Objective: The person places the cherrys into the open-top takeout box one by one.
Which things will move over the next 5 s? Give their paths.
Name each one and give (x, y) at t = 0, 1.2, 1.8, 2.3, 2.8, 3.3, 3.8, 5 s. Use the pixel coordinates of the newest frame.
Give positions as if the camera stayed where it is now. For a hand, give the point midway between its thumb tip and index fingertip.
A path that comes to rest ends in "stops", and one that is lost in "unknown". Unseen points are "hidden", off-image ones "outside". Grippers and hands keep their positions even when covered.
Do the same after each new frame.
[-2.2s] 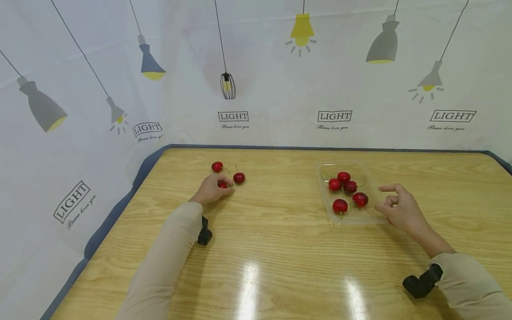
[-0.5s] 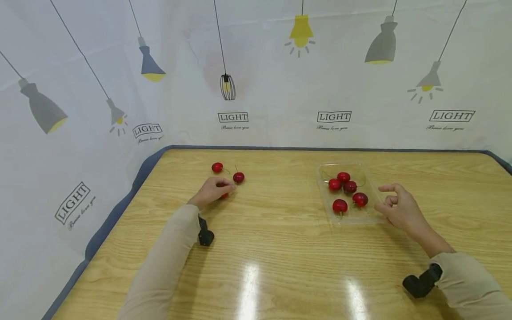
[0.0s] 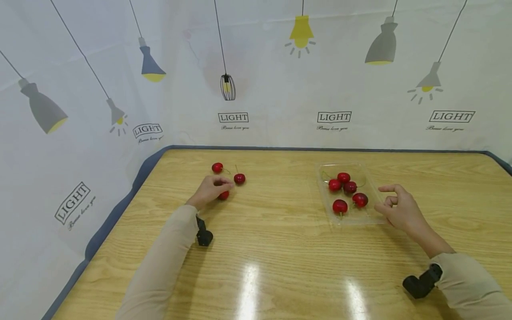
red cherry: (223, 194) (236, 192) (236, 192) (240, 192) (246, 186) stops
left hand: (235, 183) (243, 176) (242, 175) (242, 175) (242, 174) (244, 175) (244, 174) (245, 167)

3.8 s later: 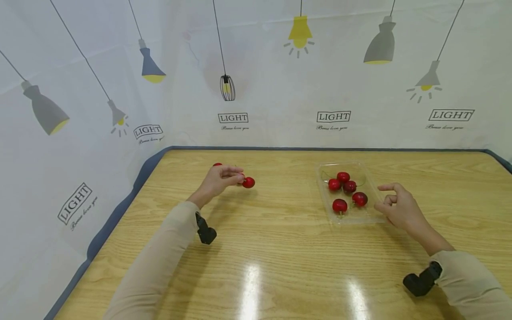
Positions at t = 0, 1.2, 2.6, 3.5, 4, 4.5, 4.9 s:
red cherry: (249, 182) (248, 182) (269, 173) (281, 161) (289, 154) (301, 153) (311, 155)
left hand: (244, 174) (245, 167) (266, 158) (281, 141) (291, 136) (302, 134) (310, 137)

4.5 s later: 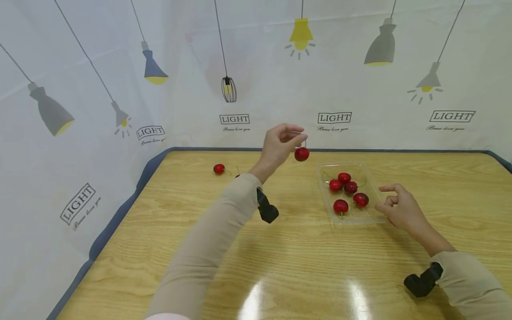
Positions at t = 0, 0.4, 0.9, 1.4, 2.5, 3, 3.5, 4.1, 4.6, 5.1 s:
red cherry: (302, 154) (312, 155) (328, 165) (336, 183) (341, 183) (343, 189) (348, 191) (348, 194) stops
left hand: (303, 135) (311, 138) (324, 149) (338, 164) (347, 167) (348, 174) (350, 177) (350, 179) stops

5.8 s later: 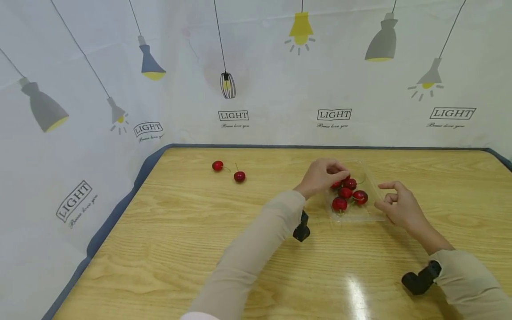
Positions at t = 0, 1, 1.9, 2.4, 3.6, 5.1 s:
left hand: (345, 173) (308, 174) (275, 162) (263, 160) (244, 160) (241, 163)

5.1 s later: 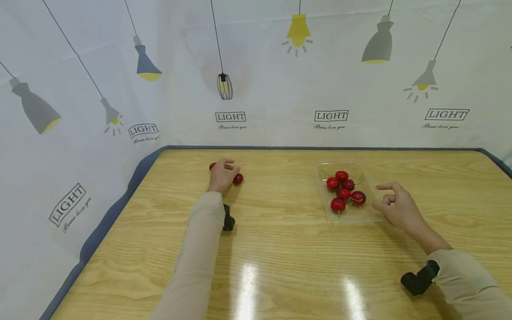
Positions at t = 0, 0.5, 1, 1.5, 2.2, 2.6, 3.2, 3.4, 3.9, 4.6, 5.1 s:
dark red cherry: (238, 179) (237, 179) (238, 180) (237, 181) (237, 183) (238, 184) (238, 185) (240, 186) (240, 187) (247, 186) (248, 186)
left hand: (238, 164) (240, 167) (241, 168) (241, 170) (242, 171) (246, 173) stops

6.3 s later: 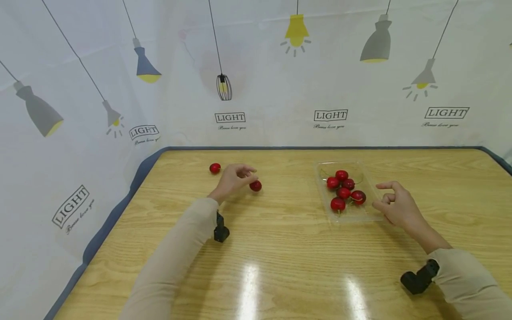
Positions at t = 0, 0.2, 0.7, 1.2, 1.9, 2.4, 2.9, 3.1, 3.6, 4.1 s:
dark red cherry: (255, 186) (260, 188) (269, 190) (285, 197) (300, 195) (313, 184) (323, 179) (328, 175) (341, 174) (353, 187)
left hand: (257, 174) (262, 175) (270, 178) (287, 184) (302, 180) (316, 169) (327, 164) (331, 162) (344, 159) (354, 170)

